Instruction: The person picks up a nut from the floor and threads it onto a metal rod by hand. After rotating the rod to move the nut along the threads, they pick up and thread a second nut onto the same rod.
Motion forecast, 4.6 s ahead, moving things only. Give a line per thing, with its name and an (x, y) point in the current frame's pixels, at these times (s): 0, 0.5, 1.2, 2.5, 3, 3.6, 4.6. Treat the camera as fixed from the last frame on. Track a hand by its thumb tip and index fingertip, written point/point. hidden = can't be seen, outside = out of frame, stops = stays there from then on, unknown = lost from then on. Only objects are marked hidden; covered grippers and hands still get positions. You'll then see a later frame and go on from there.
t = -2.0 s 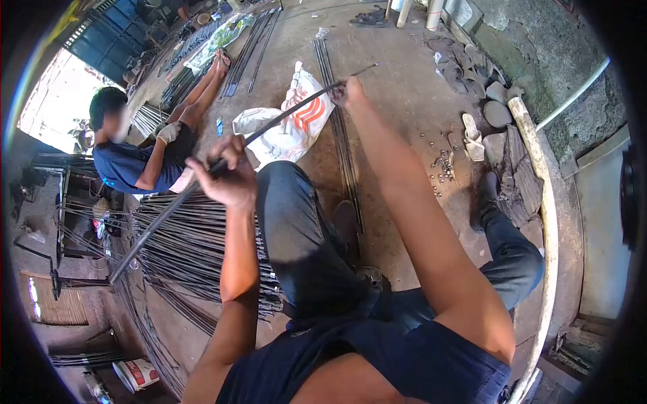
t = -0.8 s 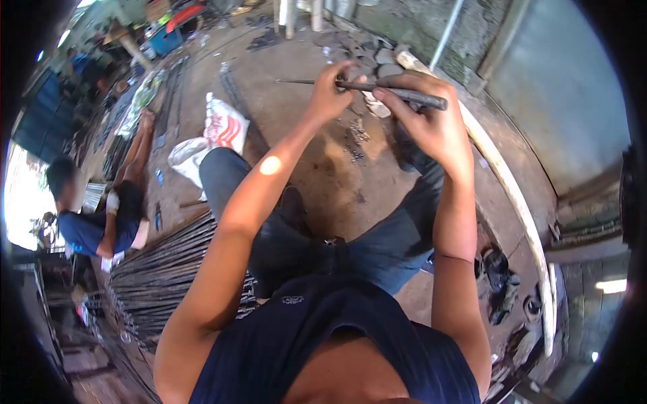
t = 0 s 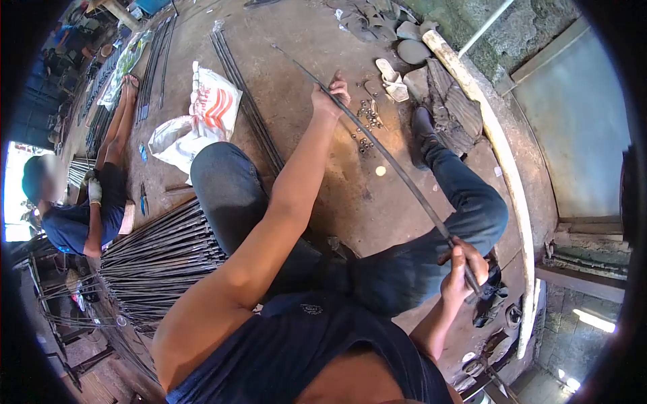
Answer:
long metal rod: (372, 139) (333, 103) (339, 113) (323, 110) (346, 110) (334, 106) (340, 108)
small steel nut: hidden hidden hidden (371, 156) (441, 178) (393, 177) (397, 176)
left hand: (315, 81)/(338, 70) (287, 52)/(307, 55) (316, 86)/(348, 83) (309, 79)/(320, 69) (342, 93)/(358, 87) (327, 85)/(335, 80) (335, 89)/(343, 87)
right hand: (452, 246)/(451, 239) (397, 167)/(387, 169) (377, 155)/(374, 153) (367, 159)/(368, 152) (436, 185)/(445, 172) (389, 184)/(398, 172) (395, 182)/(403, 176)

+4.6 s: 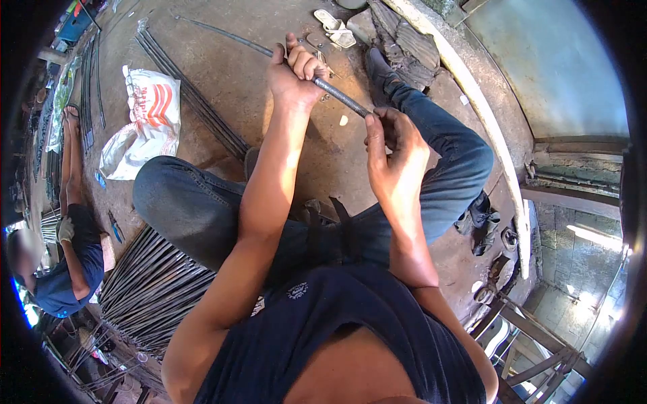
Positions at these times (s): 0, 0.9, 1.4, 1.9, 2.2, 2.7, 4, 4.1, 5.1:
left hand: (276, 43)/(286, 37) (274, 42)/(284, 37) (276, 44)/(286, 40) (276, 43)/(285, 38) (277, 43)/(286, 40) (281, 45)/(292, 42) (290, 53)/(303, 54) (291, 53)/(305, 55) (295, 59)/(313, 61)
right hand: (370, 124)/(378, 117) (367, 124)/(375, 115) (365, 131)/(379, 124) (357, 129)/(373, 117) (355, 126)/(376, 111) (366, 118)/(380, 129) (356, 136)/(376, 123) (359, 131)/(380, 123) (370, 125)/(377, 143)

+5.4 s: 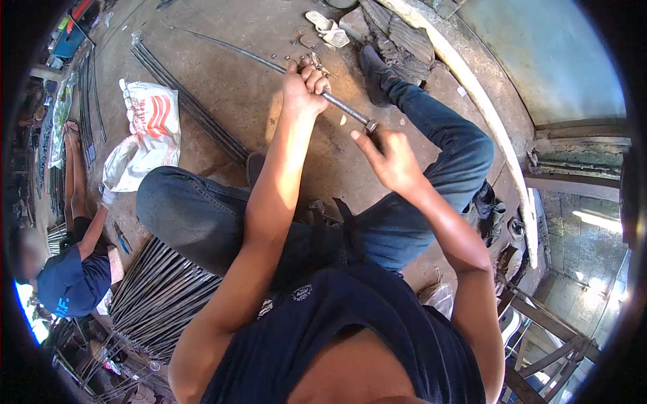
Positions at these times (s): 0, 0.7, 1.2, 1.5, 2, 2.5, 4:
long metal rod: (283, 70) (286, 73) (286, 73) (288, 74) (286, 75) (280, 69) (296, 26)
small steel nut: (371, 126) (370, 127) (370, 128) (371, 128) (368, 130) (368, 124) (396, 53)
left hand: (289, 60)/(304, 61) (296, 64)/(311, 67) (296, 65)/(309, 68) (298, 65)/(311, 68) (298, 67)/(310, 71) (298, 60)/(306, 61) (306, 16)/(317, 12)
right hand: (354, 142)/(368, 141) (364, 126)/(383, 130) (366, 126)/(380, 132) (364, 133)/(380, 125) (363, 136)/(375, 136) (357, 128)/(374, 123) (389, 63)/(399, 48)

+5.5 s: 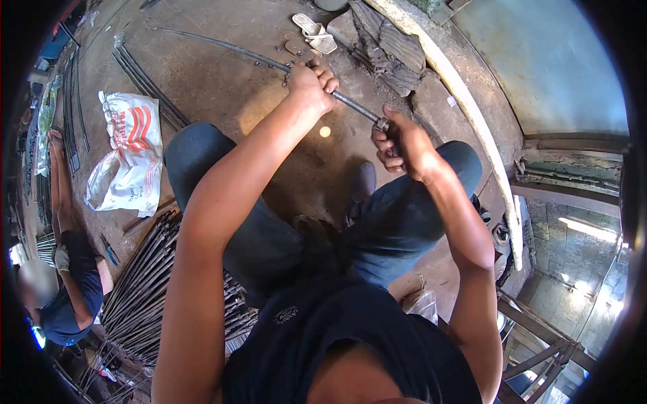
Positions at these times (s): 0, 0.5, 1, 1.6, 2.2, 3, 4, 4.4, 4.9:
long metal rod: (285, 68) (282, 69) (284, 73) (283, 76) (282, 78) (279, 77) (278, 80) stops
small steel nut: (382, 124) (381, 124) (378, 128) (376, 130) (373, 132) hidden hidden hidden (366, 142)
left hand: (308, 61)/(316, 64) (304, 63)/(313, 64) (305, 66)/(314, 68) (303, 69)/(312, 74) (306, 73)/(313, 75) (301, 73)/(310, 76) (298, 75)/(306, 78) stops
right hand: (382, 111)/(390, 139) (376, 131)/(384, 117) (384, 117)/(384, 142) (366, 131)/(380, 134) (362, 135)/(377, 134) (360, 137)/(364, 156) (365, 129)/(365, 154) (359, 140)/(372, 138) (366, 127)/(375, 153)

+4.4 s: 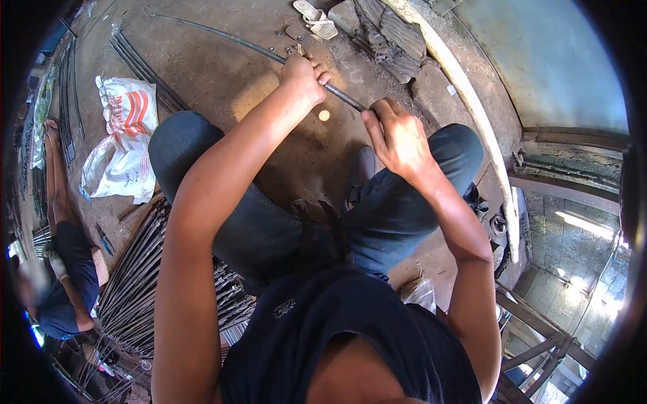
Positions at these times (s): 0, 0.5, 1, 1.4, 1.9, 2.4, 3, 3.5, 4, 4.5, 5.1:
left hand: (303, 56)/(309, 56) (303, 56)/(309, 57) (301, 61)/(309, 61) (304, 62)/(307, 61) (302, 61)/(307, 61) (300, 65)/(306, 65) (299, 63)/(304, 62) (301, 64)/(305, 64) stops
right hand: (364, 115)/(376, 114) (370, 104)/(379, 130) (358, 123)/(368, 128) (358, 121)/(370, 123) (358, 126)/(373, 128) (353, 128)/(367, 131) (358, 114)/(357, 137) (362, 111)/(357, 142) (351, 135)/(366, 136) (352, 132)/(364, 132) (362, 122)/(364, 130)

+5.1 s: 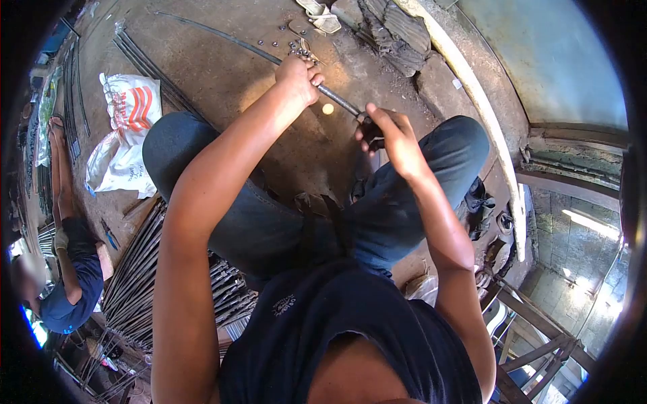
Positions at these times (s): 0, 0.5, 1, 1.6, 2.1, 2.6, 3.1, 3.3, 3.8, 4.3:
right hand: (362, 110)/(365, 119) (358, 124)/(372, 116) (361, 111)/(356, 132) (363, 115)/(357, 137) (355, 120)/(361, 130) (364, 109)/(357, 141) (357, 121)/(372, 117) (359, 121)/(374, 112) (364, 99)/(363, 130) (359, 106)/(364, 127)

